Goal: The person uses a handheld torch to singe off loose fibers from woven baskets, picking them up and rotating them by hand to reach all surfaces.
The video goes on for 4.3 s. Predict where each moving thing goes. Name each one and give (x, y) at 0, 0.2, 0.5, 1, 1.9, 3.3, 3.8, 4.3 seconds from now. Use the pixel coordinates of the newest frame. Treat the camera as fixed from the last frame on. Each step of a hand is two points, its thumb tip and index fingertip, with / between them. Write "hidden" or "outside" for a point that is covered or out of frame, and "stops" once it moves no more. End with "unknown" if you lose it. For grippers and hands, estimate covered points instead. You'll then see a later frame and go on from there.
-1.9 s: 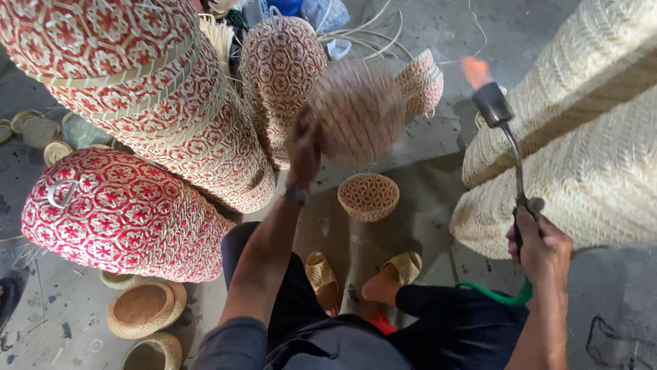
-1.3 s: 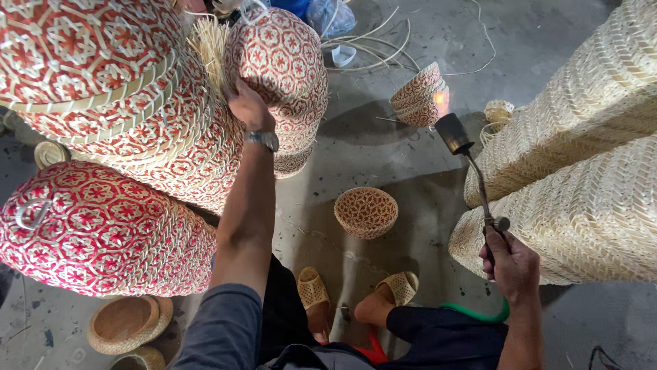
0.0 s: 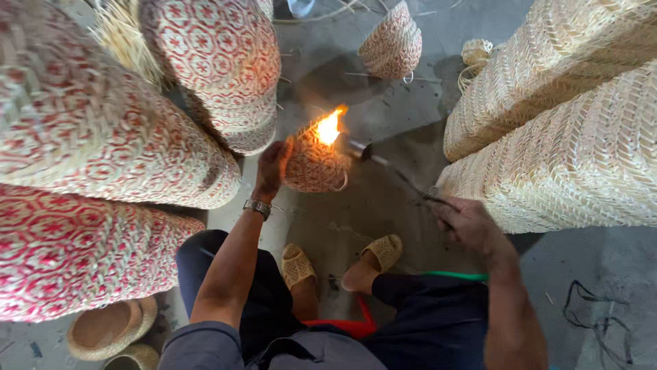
handheld gas torch: (400, 177) (409, 177) (416, 189) (419, 205) (419, 189) (428, 218) (468, 205) (421, 229)
red-patterned woven basket: (316, 156) (308, 158) (292, 154) (287, 135) (308, 150) (309, 129) (311, 144) (312, 148)
left hand: (288, 151)/(291, 151) (261, 142)/(265, 156) (228, 150)/(240, 150) (220, 158)/(243, 139) (269, 175)/(281, 182) (259, 156)/(269, 140) (238, 152)/(253, 140) (271, 140)/(283, 138)
right hand: (435, 205)/(440, 222) (453, 211)/(454, 230) (463, 233)/(468, 254) (465, 251)/(464, 267) (454, 238)/(458, 261) (468, 267)/(465, 272) (505, 251)/(502, 276) (470, 267)/(483, 285)

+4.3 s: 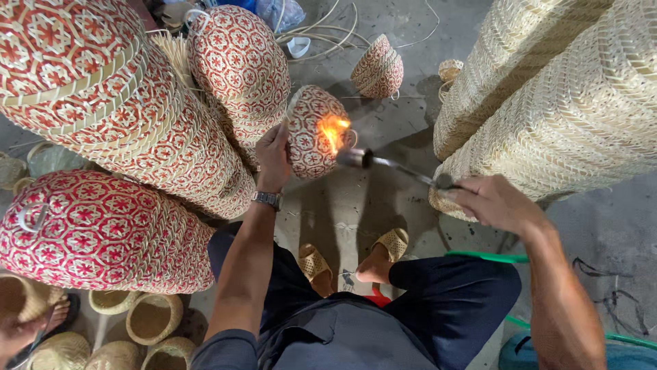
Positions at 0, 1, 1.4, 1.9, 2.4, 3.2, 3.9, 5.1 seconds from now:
handheld gas torch: (409, 171) (407, 125) (401, 124) (409, 112) (392, 127) (355, 174) (371, 181) (360, 160)
red-patterned woven basket: (316, 132) (314, 126) (325, 128) (346, 147) (358, 192) (317, 133) (287, 107) (334, 114)
left hand: (284, 123)/(293, 123) (324, 183)/(330, 171) (334, 192)/(338, 181) (369, 210)/(375, 190) (313, 191)/(315, 177) (296, 175)/(288, 160) (280, 159)/(266, 148) (303, 154)/(305, 142)
right hand: (449, 191)/(463, 207) (439, 160)/(436, 163) (426, 155)/(421, 150) (392, 166)/(403, 175) (400, 175)/(414, 183) (374, 207)/(382, 203) (401, 209)/(404, 204) (386, 193)/(395, 190)

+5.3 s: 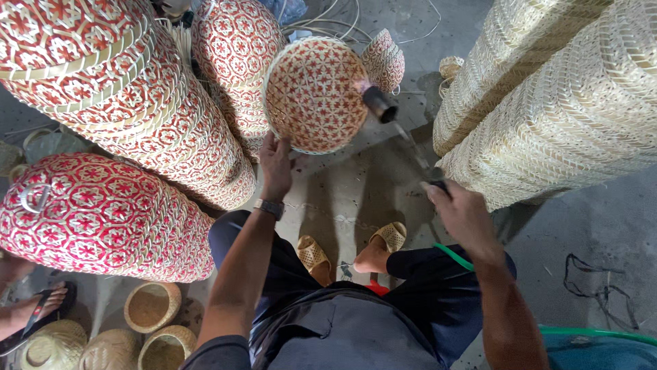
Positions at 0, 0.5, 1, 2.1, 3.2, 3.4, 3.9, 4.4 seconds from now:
handheld gas torch: (411, 142) (421, 134) (417, 131) (386, 168) (419, 117) (450, 115) (433, 113) (416, 108)
red-patterned woven basket: (315, 96) (324, 113) (328, 123) (342, 132) (354, 154) (325, 77) (219, 8) (227, 18)
left hand: (286, 135)/(287, 125) (285, 133)/(285, 119) (290, 137)/(287, 122) (303, 155)/(311, 151) (355, 200)/(353, 198) (312, 127)/(299, 107) (196, 31)/(212, 36) (269, 46)/(209, 14)
right hand: (428, 190)/(431, 191) (444, 180)/(448, 191) (441, 174)/(445, 189) (409, 196)/(415, 196) (427, 155)/(424, 172) (449, 157)/(439, 175) (439, 156)/(432, 176) (426, 143)/(421, 161)

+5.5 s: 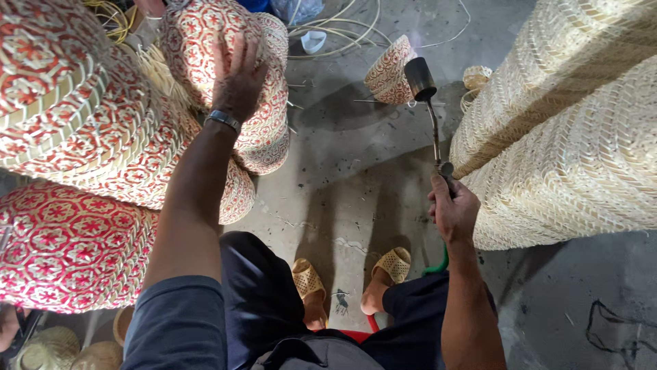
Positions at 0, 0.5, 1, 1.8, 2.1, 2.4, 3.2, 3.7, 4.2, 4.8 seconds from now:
handheld gas torch: (435, 139) (444, 126) (426, 140) (415, 163) (424, 168) (431, 171) (435, 44) (424, 77) (439, 98) (438, 104)
tall stack of red-patterned baskets: (251, 108) (233, 104) stops
left hand: (263, 77)/(263, 63) (272, 189)/(259, 161) (236, 327)/(225, 322) (267, 352)/(262, 347) (264, 354)/(259, 349) (263, 354)/(259, 348) (262, 274)/(255, 272) (268, 251)/(260, 249) (278, 207)/(272, 200) (337, 109)/(323, 92)
right hand: (437, 177)/(431, 188) (440, 171)/(437, 193) (426, 181)/(427, 204) (412, 177)/(413, 194) (423, 177)/(424, 191) (428, 188)/(427, 203) (439, 83)/(438, 103) (428, 110)/(429, 123) (438, 134)/(445, 144) (437, 133)/(443, 142)

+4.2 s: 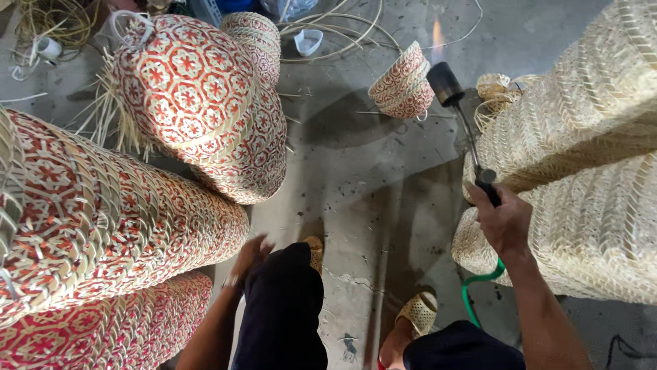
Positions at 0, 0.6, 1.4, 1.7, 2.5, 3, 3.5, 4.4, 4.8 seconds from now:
handheld gas torch: (470, 139) (463, 136) (481, 148) (477, 160) (434, 142) (447, 149) (516, 154) (490, 151) (484, 177)
short stack of nested baskets: (401, 84) (401, 84) (401, 84) (401, 84) (401, 84) (401, 84) (401, 84) (403, 107) (373, 215)
medium stack of nested baskets: (253, 45) (253, 45) (255, 57) (241, 61) (277, 52) (364, 63) outside stops
red-patterned woven basket: hidden hidden hidden hidden hidden hidden hidden (382, 106) (358, 177)
left hand: (273, 244)/(266, 234) (339, 127)/(322, 106) (249, 95)/(221, 89) (230, 96)/(204, 86) (257, 113)/(256, 106) (320, 181)/(319, 173) (339, 277)/(339, 264) (391, 139)/(383, 146) (367, 257)/(361, 250)
right hand: (470, 186)/(476, 194) (462, 174)/(469, 183) (478, 198)/(481, 208) (475, 208)/(480, 215) (438, 180)/(442, 184) (456, 186)/(462, 193) (510, 199)/(507, 208) (491, 192)/(489, 199) (498, 227)/(503, 231)

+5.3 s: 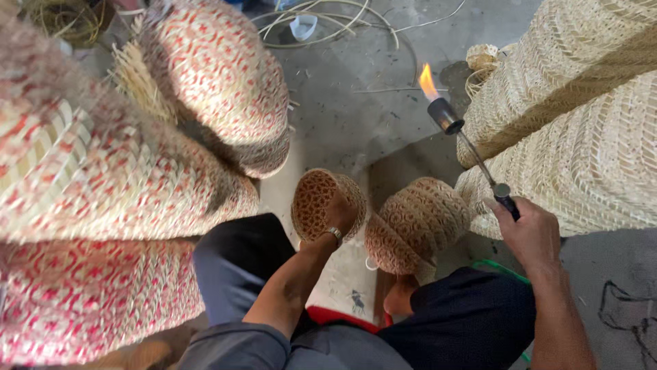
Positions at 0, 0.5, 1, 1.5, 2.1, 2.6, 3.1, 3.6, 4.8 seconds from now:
handheld gas torch: (475, 156) (403, 127) (368, 150) (398, 134) (427, 161) (433, 164) (412, 181) (419, 174) (405, 178)
short stack of nested baskets: (328, 206) (335, 189) (330, 183) (337, 191) stops
red-patterned woven basket: (316, 206) (320, 183) (315, 183) (313, 108) (300, 122) (289, 112) (296, 93) (301, 89) (313, 105)
left hand: (351, 205)/(344, 197) (361, 169)/(357, 166) (346, 189)/(343, 190) (302, 147)/(303, 128) (240, 111)/(251, 125) (239, 123)/(241, 101) (241, 117)/(261, 104) (243, 103)/(262, 96) (279, 118)/(290, 109)
right hand: (488, 205)/(504, 212) (388, 169)/(404, 178) (365, 185)/(378, 184) (415, 174)/(418, 184) (471, 200)/(478, 218) (481, 206)/(489, 223) (454, 217)/(467, 233) (458, 214)/(468, 230) (447, 213)/(448, 212)

